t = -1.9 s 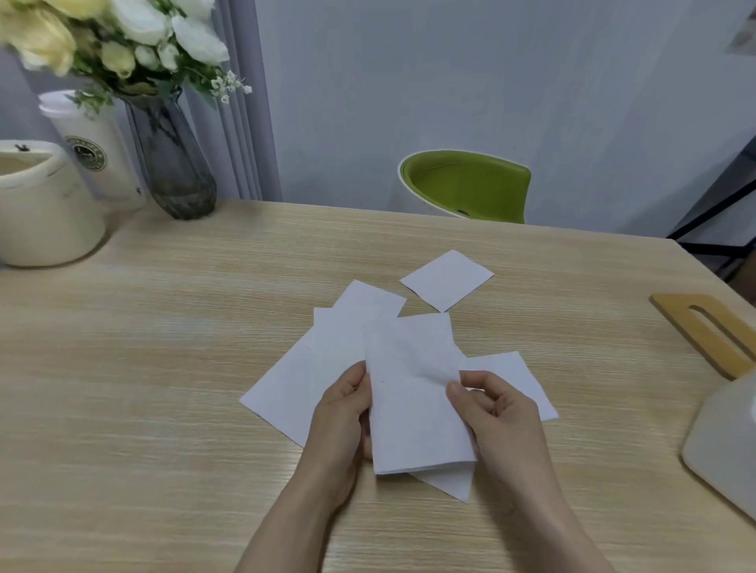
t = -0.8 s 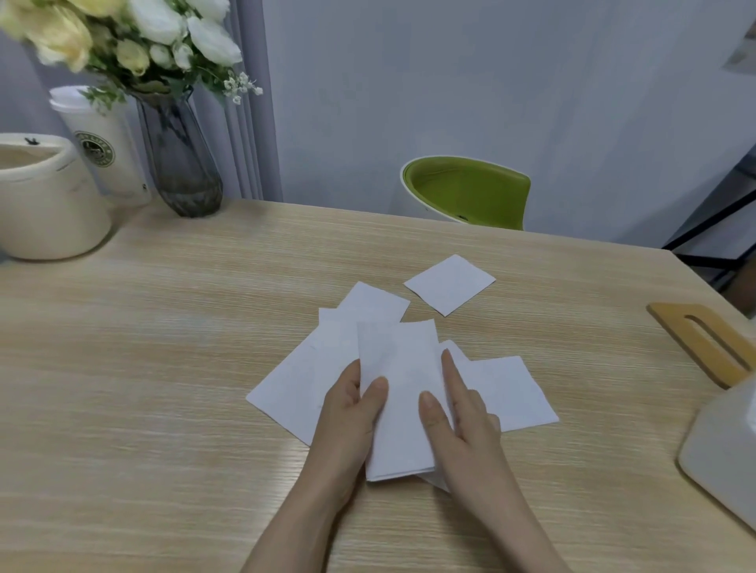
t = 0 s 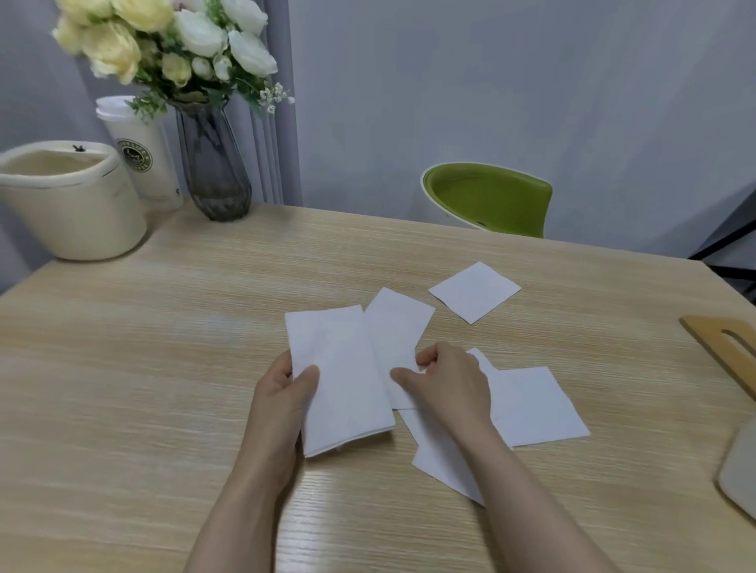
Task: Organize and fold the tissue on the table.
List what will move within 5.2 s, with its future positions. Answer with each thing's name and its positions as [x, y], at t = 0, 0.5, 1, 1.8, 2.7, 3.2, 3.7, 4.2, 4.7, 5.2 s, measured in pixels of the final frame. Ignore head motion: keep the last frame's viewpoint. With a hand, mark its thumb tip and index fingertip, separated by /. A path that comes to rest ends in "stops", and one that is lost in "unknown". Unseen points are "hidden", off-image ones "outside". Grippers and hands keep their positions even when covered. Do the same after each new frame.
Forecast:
stack of white folded tissues: [339, 378] [340, 379] [371, 379] [393, 385] [418, 401] [417, 399] [427, 399] [419, 395] [412, 380] [414, 379]
white folded tissue: [396, 366] [402, 351] [513, 384] [511, 422] [541, 435] [439, 398] [429, 399] [422, 395] hidden hidden
white folded tissue: [532, 405] [532, 405] [532, 405] [532, 405] [532, 405] [532, 405] [532, 405] [532, 405] [503, 421] [477, 398]
white folded tissue: [449, 461] [449, 461] [449, 461] [449, 461] [449, 461] [449, 461] [449, 461] [449, 461] [449, 461] [559, 443]
left hand: [317, 367]/[327, 347] [319, 369]/[328, 350] [348, 369]/[357, 347] [371, 372]/[384, 350] [395, 383]/[411, 365] [396, 372]/[415, 363] [385, 354]/[419, 363] [394, 373]/[409, 358] [393, 379]/[400, 359] [394, 379]/[403, 360]
right hand: [397, 368]/[416, 364] [426, 361]/[431, 366] [523, 408]/[526, 421] [475, 389]/[470, 388] [540, 403]/[543, 411] [461, 386]/[463, 387] [452, 386]/[451, 384] [447, 401]/[444, 393] [505, 387]/[498, 368] [518, 404]/[530, 401]

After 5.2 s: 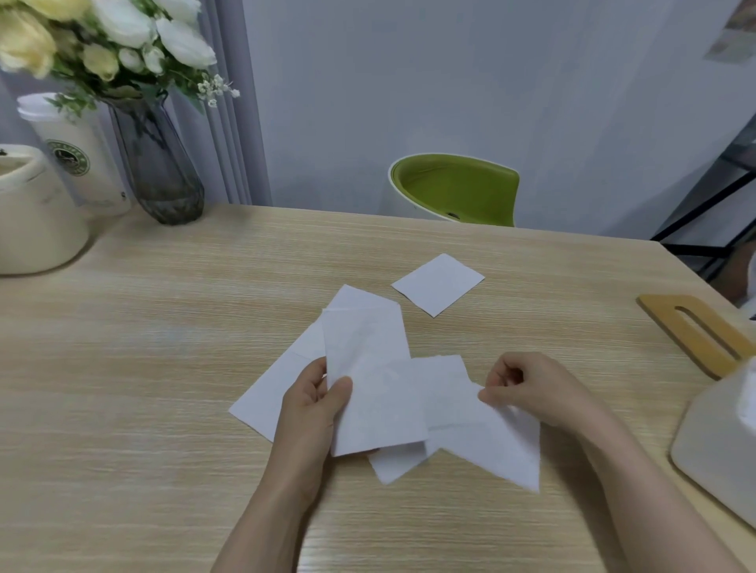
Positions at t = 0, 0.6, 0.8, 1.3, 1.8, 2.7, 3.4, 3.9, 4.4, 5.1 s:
stack of white folded tissues: [371, 378] [365, 380] [366, 378] [370, 380] [374, 381] [375, 384] [381, 384] [394, 404] [471, 427] [603, 417]
white folded tissue: [439, 392] [442, 403] [444, 403] [458, 412] [466, 393] [382, 380] [382, 382] [393, 405] hidden hidden
white folded tissue: [496, 439] [515, 503] stops
left hand: [351, 380]/[359, 360] [346, 380]/[352, 358] [346, 381]/[354, 360] [348, 380]/[354, 360] [351, 383]/[358, 360] [360, 378]/[373, 363] [356, 365]/[374, 362] [380, 381]/[388, 359] [425, 400]/[409, 339] [547, 405]/[559, 377]
right hand: [480, 395]/[491, 392] [431, 377]/[432, 350] [431, 378]/[435, 362] [469, 419]/[478, 411] [499, 386]/[492, 386] [420, 387]/[415, 383] [416, 394]/[413, 389] [409, 392]/[429, 338] [489, 404]/[484, 347] [653, 437]/[653, 425]

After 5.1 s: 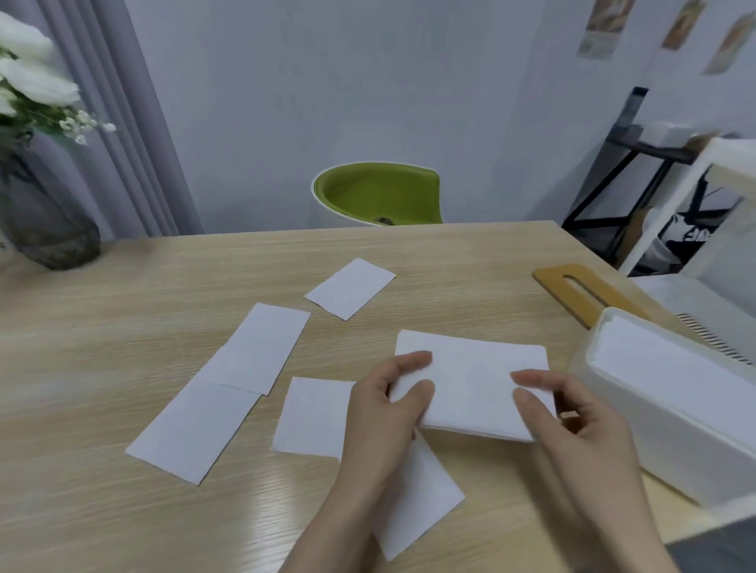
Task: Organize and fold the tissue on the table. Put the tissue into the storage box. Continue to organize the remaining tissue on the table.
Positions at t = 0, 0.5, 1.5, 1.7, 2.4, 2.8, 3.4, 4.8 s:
stack of white folded tissues: [472, 384] [672, 365] [681, 375] [682, 376] [645, 358] stops
white folded tissue: [419, 496] [419, 496] [419, 496] [419, 496] [419, 496] [419, 496] [387, 481] [305, 400]
left hand: [429, 383]/[434, 356] [621, 341]/[630, 314] [675, 380]/[658, 377] [663, 375]/[632, 388] [608, 371]/[615, 339] [416, 364]/[427, 337] [330, 406]/[346, 378] [302, 391]/[306, 379]
right hand: [513, 394]/[508, 383] [739, 384]/[737, 371] [735, 399]/[672, 372] [754, 405]/[666, 362] [678, 371]/[646, 343] [496, 382]/[484, 356] [392, 446]/[418, 423] [354, 383]/[354, 389]

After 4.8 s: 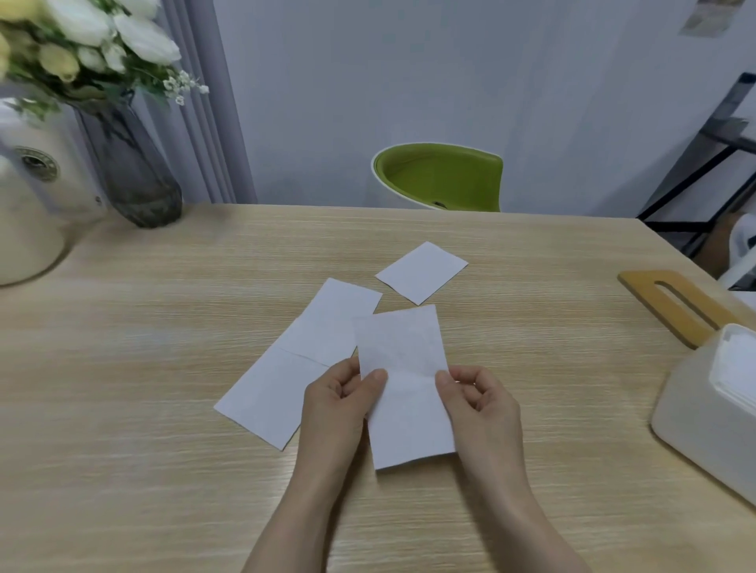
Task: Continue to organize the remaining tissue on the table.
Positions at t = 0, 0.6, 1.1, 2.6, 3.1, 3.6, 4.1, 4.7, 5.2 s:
white folded tissue: [405, 385] [387, 377] [387, 378] [397, 388] [423, 386] [416, 385] [441, 428] [452, 433] [436, 388]
white folded tissue: hidden [450, 439] [463, 416] [428, 383] [423, 388] [417, 386] hidden hidden hidden
left hand: [386, 373]/[390, 361] [364, 365]/[366, 367] [356, 365]/[366, 364] [377, 370]/[396, 362] [377, 362]/[400, 363] [387, 369]/[393, 351] [405, 379]/[397, 353] [414, 389]/[413, 351] [381, 370]/[364, 325]
right hand: [438, 372]/[438, 378] [428, 383]/[447, 375] [478, 407]/[493, 414] [462, 384]/[460, 381] [458, 387]/[455, 385] [434, 396]/[457, 352] [477, 406]/[446, 384] [482, 399]/[449, 377] [485, 399]/[506, 343]

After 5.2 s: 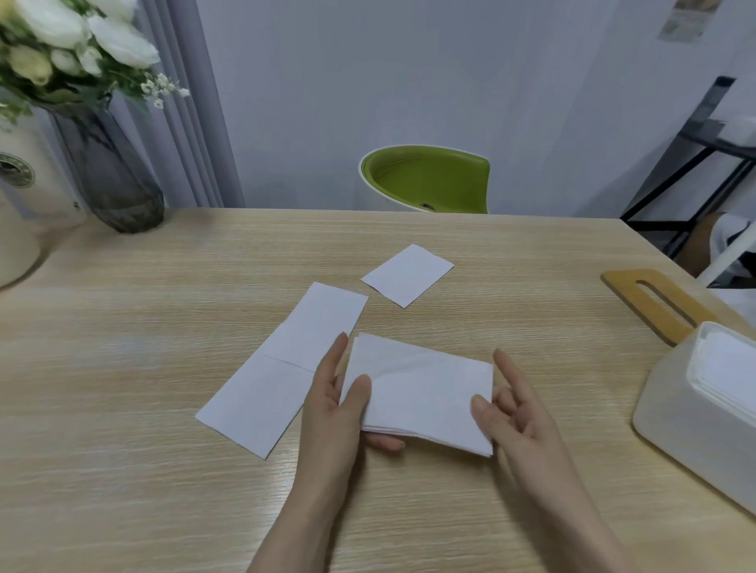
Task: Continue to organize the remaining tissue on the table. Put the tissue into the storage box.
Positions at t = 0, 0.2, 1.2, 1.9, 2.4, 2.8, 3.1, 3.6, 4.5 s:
white folded tissue: [419, 392] [427, 394] [553, 403] outside [751, 416] [747, 411] [746, 412] [721, 372] [721, 372]
left hand: [365, 375]/[348, 330] [377, 380]/[368, 337] [517, 375]/[531, 359] outside outside outside outside outside [260, 387]/[266, 375]
right hand: [468, 402]/[489, 345] [453, 397]/[496, 343] [624, 418]/[632, 402] outside outside outside outside outside [375, 395]/[357, 375]

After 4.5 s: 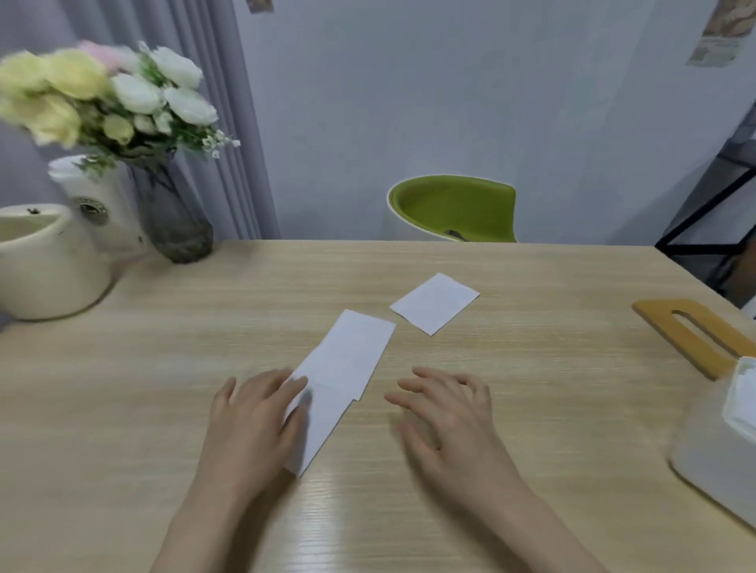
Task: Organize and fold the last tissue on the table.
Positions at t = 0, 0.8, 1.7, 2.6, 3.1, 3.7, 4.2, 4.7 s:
white folded tissue: [311, 423] [308, 419] [389, 394] [364, 400] [374, 407] [379, 415] [404, 409] [393, 400]
white folded tissue: [350, 352] [350, 352] hidden [442, 408] [471, 450] [428, 405] [407, 410] [396, 401]
left hand: [295, 408]/[300, 397] [221, 432]/[231, 423] [362, 386]/[371, 390] [337, 388]/[351, 381] [341, 392]/[357, 386] [363, 402]/[384, 391] [375, 387]/[390, 385] [365, 393]/[373, 376]
right hand: [402, 420]/[385, 400] [277, 395]/[284, 387] [405, 363]/[401, 372] [432, 395]/[452, 390] [484, 435]/[489, 446] [453, 403]/[445, 403] [433, 406]/[424, 407] [422, 394]/[417, 395]

